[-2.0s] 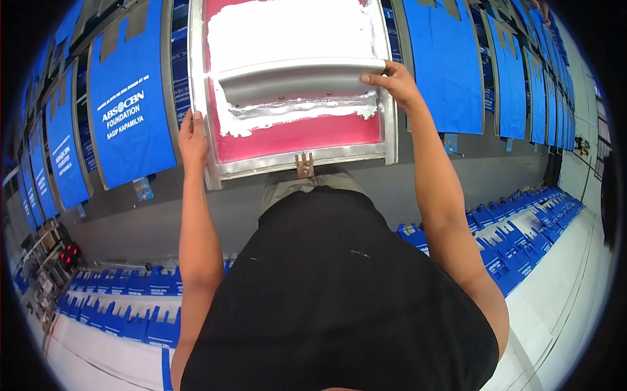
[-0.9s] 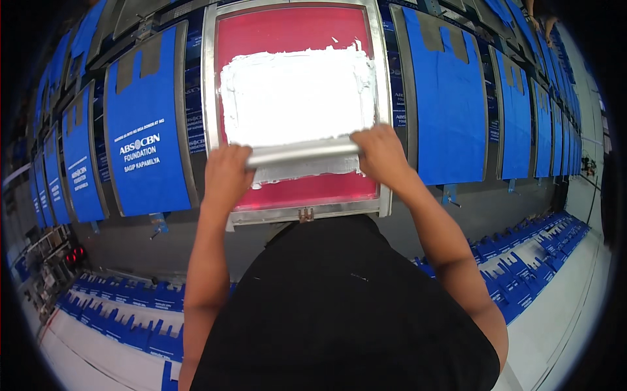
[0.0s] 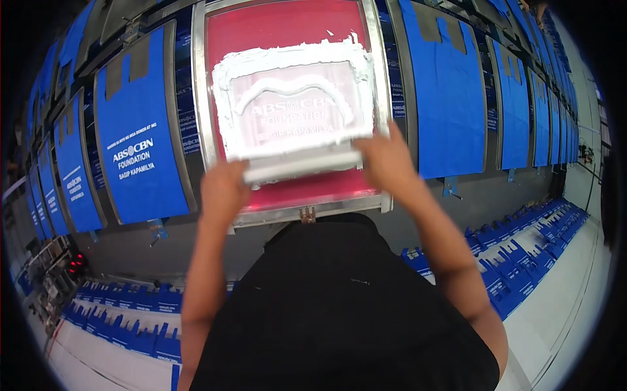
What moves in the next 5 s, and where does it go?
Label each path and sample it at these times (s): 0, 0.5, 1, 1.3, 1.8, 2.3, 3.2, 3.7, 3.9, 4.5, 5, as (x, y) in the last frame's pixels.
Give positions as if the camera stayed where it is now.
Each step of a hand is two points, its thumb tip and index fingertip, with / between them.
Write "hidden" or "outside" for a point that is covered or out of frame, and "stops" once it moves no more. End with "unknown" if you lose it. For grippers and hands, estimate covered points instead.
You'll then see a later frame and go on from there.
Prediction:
aluminum screen printing frame with red mesh: (292, 96) (292, 96) (292, 96) (292, 96) (292, 96) (292, 96) (292, 98) (294, 99) (292, 96) (295, 101) (435, 102)
metal squeegee: (302, 164) (286, 74) (288, 84) (304, 171) (288, 80) (290, 78) (274, 41) (312, 182) (307, 172) (305, 130) (448, 131)
left hand: (243, 182)/(245, 163) (239, 90)/(232, 79) (240, 97)/(236, 85) (247, 189)/(250, 170) (243, 96)/(231, 83) (243, 91)/(238, 79) (314, 230)/(314, 236) (314, 223)/(315, 233) (310, 219)/(308, 228) (203, 172)/(198, 161) (374, 150)/(355, 135)
right hand: (375, 161)/(358, 146) (351, 76)/(338, 62) (353, 83)/(341, 70) (371, 165)/(355, 154) (357, 85)/(343, 71) (356, 79)/(343, 67) (317, 39)/(300, 26) (345, 186)/(330, 175) (345, 173)/(332, 156) (369, 130)/(368, 117) (493, 148)/(490, 136)

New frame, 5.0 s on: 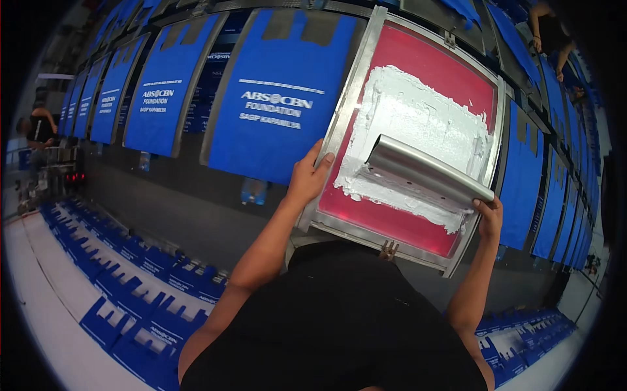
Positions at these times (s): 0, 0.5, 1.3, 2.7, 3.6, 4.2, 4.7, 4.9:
aluminum screen printing frame with red mesh: (418, 135) (439, 151) (440, 154) (440, 146) stops
metal squeegee: (429, 172) (439, 180) (439, 168) (443, 150) (443, 145) (440, 153) (435, 189) (449, 122)
left hand: (332, 155)/(322, 140) (351, 172)/(341, 162) (357, 156)/(343, 146) (405, 146)/(415, 133) (409, 133)/(413, 121) (405, 142)/(409, 129) (393, 185)/(404, 172) (419, 114)/(417, 99)
right hand: (476, 201)/(477, 188) (480, 198)/(481, 188) (480, 188)/(480, 177) (472, 168)/(469, 159) (476, 165)/(471, 153) (473, 173)/(467, 158) (467, 208)/(464, 193) (480, 144)/(475, 130)

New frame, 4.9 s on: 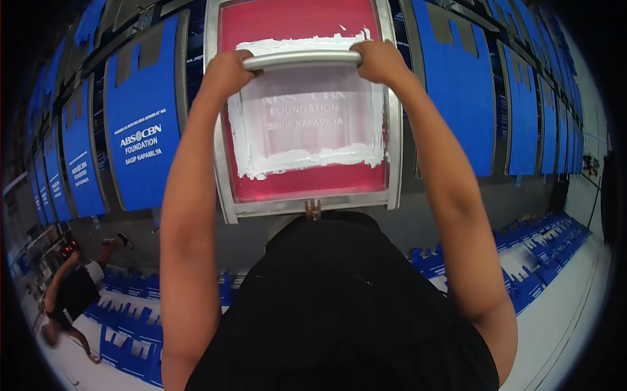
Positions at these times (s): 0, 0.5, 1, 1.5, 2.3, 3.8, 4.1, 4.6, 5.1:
aluminum screen printing frame with red mesh: (304, 92) (304, 92) (304, 92) (304, 92) (302, 92) (453, 107) (459, 111) stops
metal squeegee: (303, 61) (306, 96) (296, 31) (293, 36) (314, 145) (459, 123) (459, 125) (456, 155) (460, 95)
left hand: (257, 73)/(253, 59) (254, 107)/(255, 91) (244, 85)/(226, 69) (316, 221)/(318, 226) (306, 216)/(298, 224) (389, 140)/(375, 134) (392, 136)/(376, 130) (453, 172)/(454, 149) (433, 101)/(437, 89)
right hand: (363, 66)/(350, 52) (368, 103)/(356, 90) (368, 33)/(351, 20) (330, 39)/(312, 27) (371, 151)/(371, 131) (495, 134)/(491, 123) (494, 136)/(491, 124) (495, 163)/(492, 152) (484, 105)/(480, 97)

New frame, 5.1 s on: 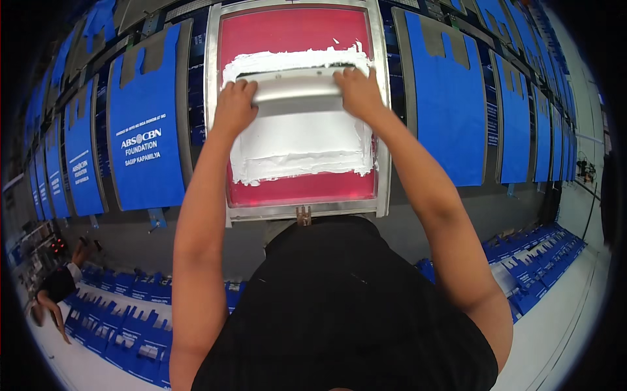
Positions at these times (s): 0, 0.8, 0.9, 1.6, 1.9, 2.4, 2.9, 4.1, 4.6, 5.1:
aluminum screen printing frame with red mesh: (298, 101) (298, 101) (298, 101) (298, 101) (298, 101) (298, 101) (298, 101) (300, 106) (305, 106) (343, 112)
metal squeegee: (296, 85) (299, 127) (297, 113) (296, 91) (302, 153) (295, 85) (297, 76) (309, 183) (303, 145) (348, 139)
left hand: (250, 104)/(252, 89) (253, 151)/(253, 139) (251, 131)/(250, 119) (250, 104)/(248, 91) (249, 159)/(250, 142) (252, 104)/(245, 88) (255, 89)/(251, 77) (312, 220)/(313, 231) (249, 198)/(245, 197) (238, 175)/(230, 166)
right hand: (351, 89)/(342, 79) (358, 140)/(347, 129) (355, 120)/(345, 109) (355, 97)/(342, 83) (365, 149)/(351, 136) (359, 96)/(345, 83) (355, 84)/(346, 73) (340, 184)/(326, 168) (358, 152)/(360, 138) (410, 144)/(408, 133)

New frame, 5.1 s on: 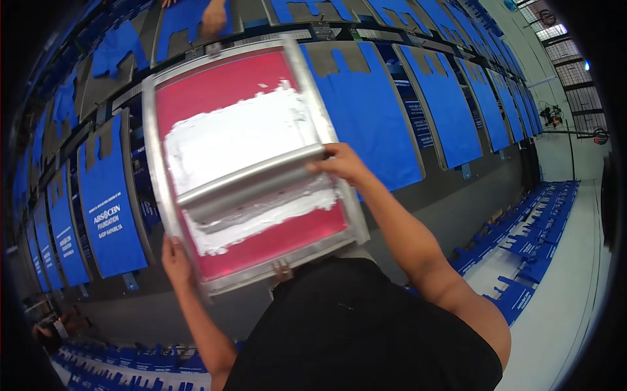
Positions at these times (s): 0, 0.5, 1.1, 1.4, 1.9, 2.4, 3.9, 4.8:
aluminum screen printing frame with red mesh: (245, 161) (360, 128) (357, 126) (360, 126) stops
metal squeegee: (254, 184) (371, 145) (366, 143) (371, 152) (368, 122) (386, 174) (376, 165) (357, 125)
left hand: (177, 235)/(172, 229) (294, 183)/(283, 180) (292, 176)/(279, 175) (307, 178)/(287, 171) (334, 132)/(334, 125) (351, 193)/(352, 180) (341, 177)/(339, 165) (327, 136)/(323, 129)
right hand: (312, 169)/(313, 159) (413, 140)/(409, 133) (408, 136)/(403, 128) (413, 144)/(407, 134) (405, 122)/(399, 118) (416, 166)/(412, 161) (410, 155)/(399, 150) (393, 125)/(385, 120)

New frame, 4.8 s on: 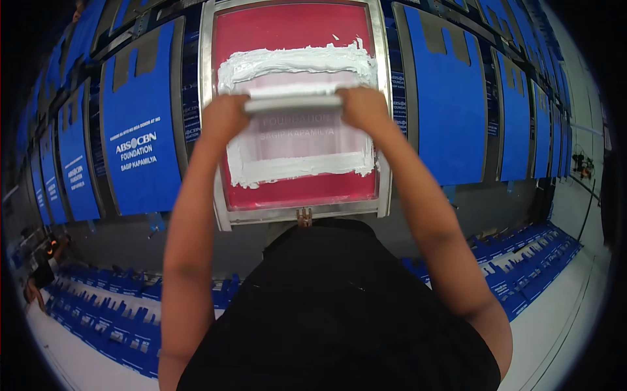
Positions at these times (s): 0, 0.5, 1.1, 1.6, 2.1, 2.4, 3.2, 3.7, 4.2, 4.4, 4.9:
aluminum screen printing frame with red mesh: (296, 101) (296, 101) (293, 103) (294, 103) (305, 110) (403, 116) (447, 113) stops
metal squeegee: (293, 104) (284, 38) (291, 101) (300, 166) (303, 130) (413, 143) (450, 133) (450, 153) (462, 98) (452, 111) (456, 168)
left hand: (248, 115)/(246, 105) (272, 185)/(263, 181) (310, 222)/(311, 234) (301, 218)/(293, 229) (197, 168)/(192, 159) (304, 166)/(291, 154) (383, 141)/(367, 131) (423, 162)/(415, 142) (432, 100)/(435, 89) (423, 119)/(429, 107) (426, 176)/(433, 165)
right hand: (349, 109)/(341, 100) (352, 40)/(335, 27) (338, 112)/(317, 95) (358, 167)/(357, 150) (358, 131)/(359, 119) (462, 153)/(459, 140) (484, 141)/(481, 129) (485, 160)/(484, 150) (486, 109)/(482, 104) (476, 122)/(472, 114) (481, 172)/(476, 162)

